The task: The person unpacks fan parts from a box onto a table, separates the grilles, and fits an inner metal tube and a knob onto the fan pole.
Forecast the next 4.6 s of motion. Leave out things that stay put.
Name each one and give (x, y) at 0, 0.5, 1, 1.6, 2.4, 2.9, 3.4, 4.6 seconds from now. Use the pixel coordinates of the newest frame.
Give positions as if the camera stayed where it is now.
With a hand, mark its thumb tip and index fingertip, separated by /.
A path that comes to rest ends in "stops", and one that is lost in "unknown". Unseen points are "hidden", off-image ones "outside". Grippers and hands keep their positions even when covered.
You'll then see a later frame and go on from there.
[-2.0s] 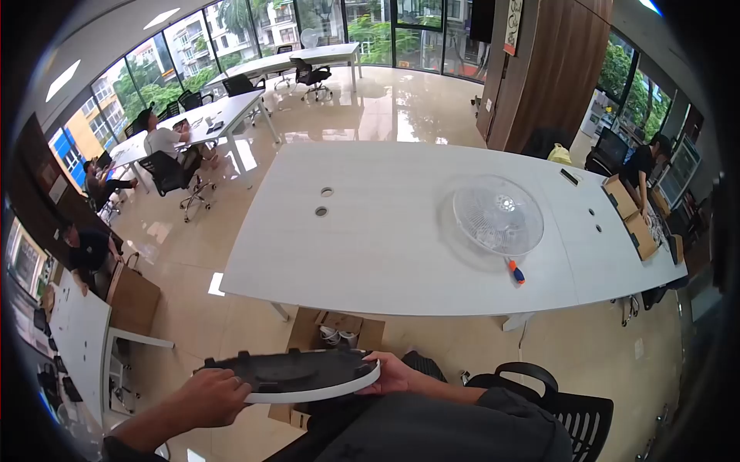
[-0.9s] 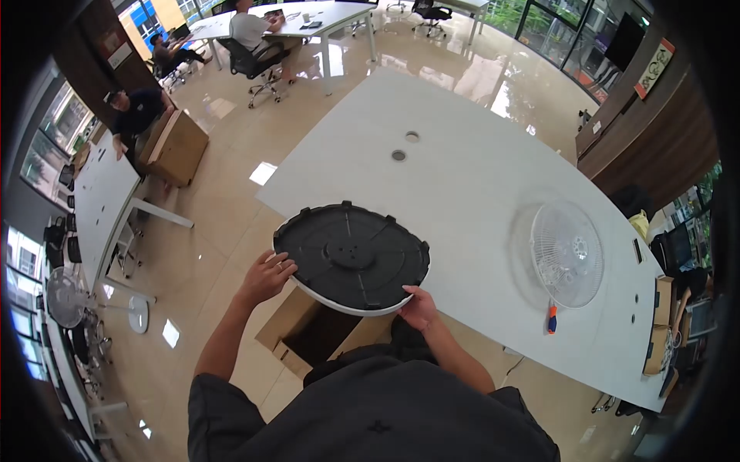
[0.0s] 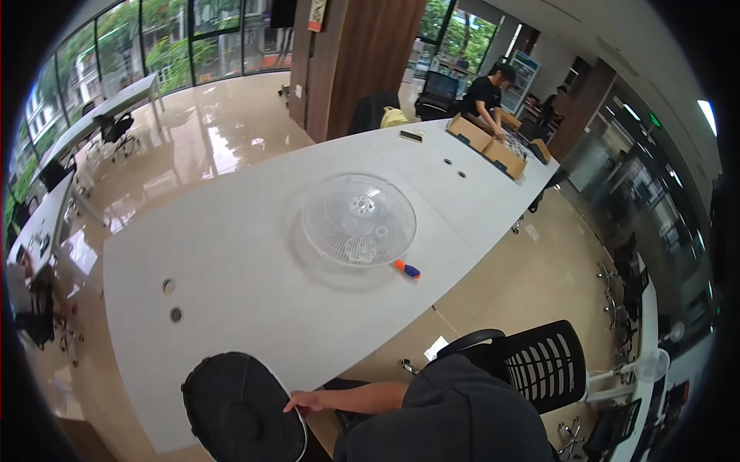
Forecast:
round black and white fan base: (243, 416) (204, 388) (192, 387) (202, 409) stops
white fan motor unit with cord: (272, 421) (272, 421) (272, 421) (272, 421) (270, 421) (275, 421) (276, 440) outside
left hand: (262, 440)/(260, 428) (218, 387)/(225, 376) (209, 428)/(206, 421) outside (320, 452)/(313, 452) outside outside/(317, 461) outside
right hand: (283, 410)/(277, 409) (236, 387)/(252, 385) (335, 378)/(333, 380) (390, 417)/(395, 412) (269, 430)/(261, 412) (271, 426)/(261, 415) (275, 444)/(265, 437) (494, 446)/(450, 429)

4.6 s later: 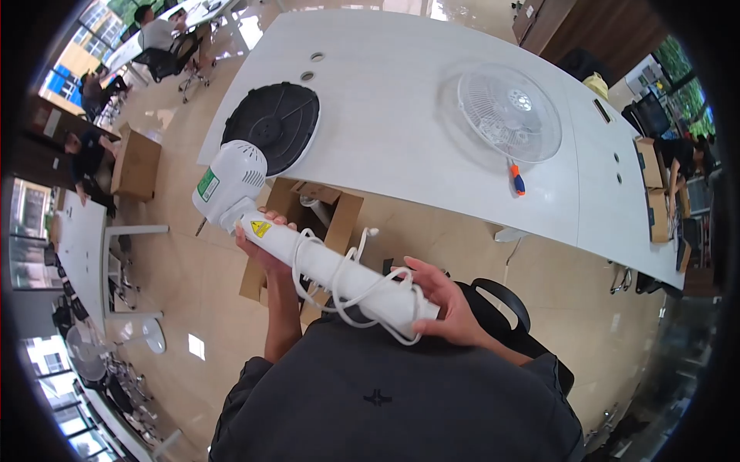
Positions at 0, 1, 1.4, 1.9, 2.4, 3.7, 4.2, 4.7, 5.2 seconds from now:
white fan motor unit with cord: (303, 254) (513, 136) (468, 54) (417, 63) (394, 75) (388, 55) (368, 41) (343, 34) (343, 30)
left hand: (236, 228)/(260, 214) (363, 112)/(390, 102) (324, 68)/(360, 49) (335, 53)/(368, 47) (346, 56)/(374, 52) (346, 40)/(379, 36) (336, 26)/(372, 22) (317, 16)/(353, 10) (326, 10)/(355, 13)
right hand: (411, 327)/(405, 265) (559, 198)/(559, 176) (560, 193)/(548, 111) (485, 201)/(484, 153) (474, 154)/(477, 139) (403, 101)/(378, 106) (415, 107)/(428, 111) (423, 118)/(433, 126) (429, 104)/(445, 108)

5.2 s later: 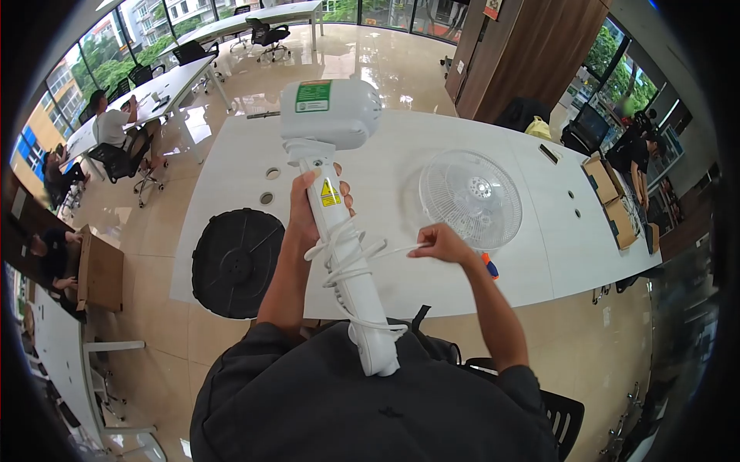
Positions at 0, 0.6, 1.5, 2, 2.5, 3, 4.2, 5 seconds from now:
white fan motor unit with cord: (333, 214) (347, 198) (339, 215) (334, 221) (331, 200) (328, 203) (330, 227) (330, 227)
left hand: (303, 174)/(334, 171) (365, 181)/(357, 180) (345, 179)/(342, 177) (340, 203)/(336, 197) (335, 186)/(344, 192) (324, 190)/(334, 197) (347, 361)/(339, 361) (296, 416)/(290, 415)
right hand: (414, 251)/(429, 251) (394, 217)/(399, 213) (382, 246)/(389, 238) (326, 246)/(352, 221) (329, 218)/(347, 198) (322, 218)/(340, 203) (391, 264)/(400, 250) (469, 430)/(476, 420)

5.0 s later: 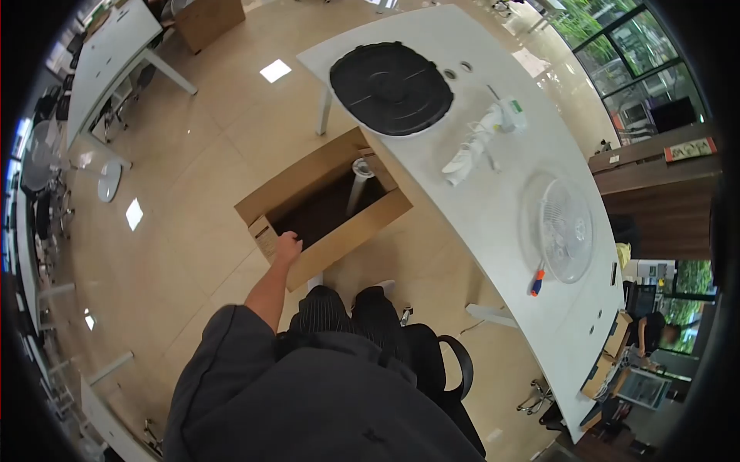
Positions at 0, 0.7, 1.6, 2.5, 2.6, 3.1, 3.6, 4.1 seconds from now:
white plastic fan pole: (358, 185) (358, 185) (350, 191) (390, 264) (402, 281) (490, 345) (508, 314) (521, 289)
inner metal tube: hidden hidden hidden (300, 194) (332, 181) (527, 241) (558, 241) (558, 197)
left hand: (304, 241)/(298, 236) (346, 211)/(336, 201) (336, 212)/(336, 203) (362, 250)/(359, 232) (378, 257)/(380, 237) (527, 270)/(519, 264) (557, 244)/(553, 245) (567, 187)/(559, 192)
right hand: (414, 389)/(423, 386) (404, 347)/(413, 346) (402, 332)/(411, 329) (455, 306)/(441, 294) (455, 333)/(443, 314) (455, 408)/(463, 381) unknown

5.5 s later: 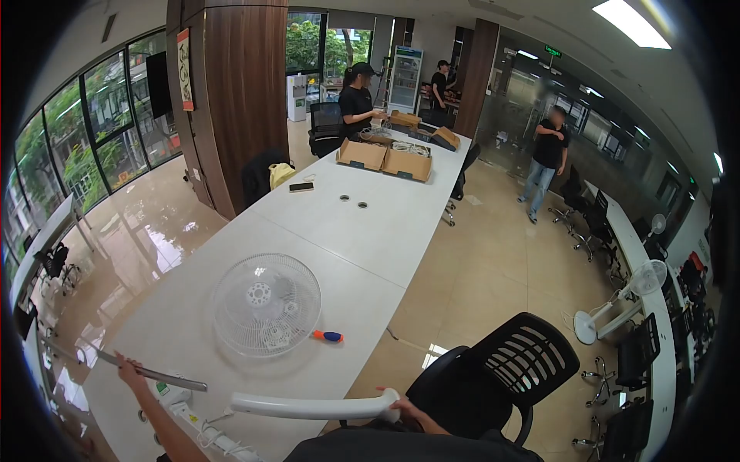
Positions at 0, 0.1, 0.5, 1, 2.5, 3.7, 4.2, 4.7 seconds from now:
white plastic fan pole: (314, 408) (335, 404) (336, 403) (342, 404) (244, 392) hidden hidden (234, 414)
inner metal tube: (150, 373) (132, 373) (207, 402) (238, 413) (233, 425) hidden hidden hidden
black mesh office chair: (491, 381) (491, 381) (491, 381) (491, 381) (491, 381) hidden hidden (505, 361)
left hand: (114, 350)/(123, 357) (100, 348)/(109, 357) (179, 373)/(184, 381) (212, 389)/(214, 394) (215, 404)/(203, 403) unknown
right hand: (393, 408)/(379, 389) (403, 405)/(394, 386) (397, 412)/(392, 397) (398, 416)/(393, 403) (273, 408)/(289, 404) unknown

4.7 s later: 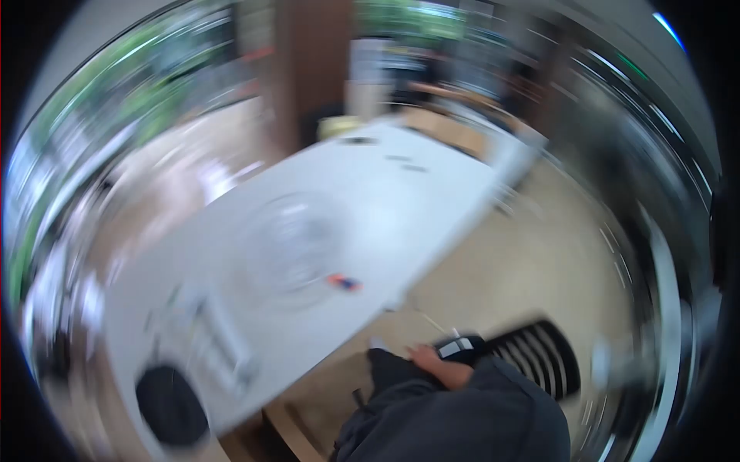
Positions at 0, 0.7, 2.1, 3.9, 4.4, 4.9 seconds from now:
white wire fan grille: (295, 243) (295, 243) (295, 243) hidden hidden (317, 159)
black mesh office chair: (509, 360) (440, 459) (428, 357) (424, 343) stops
right hand: (409, 359)/(405, 347) (351, 342)/(346, 336) (410, 346)/(410, 340) unknown

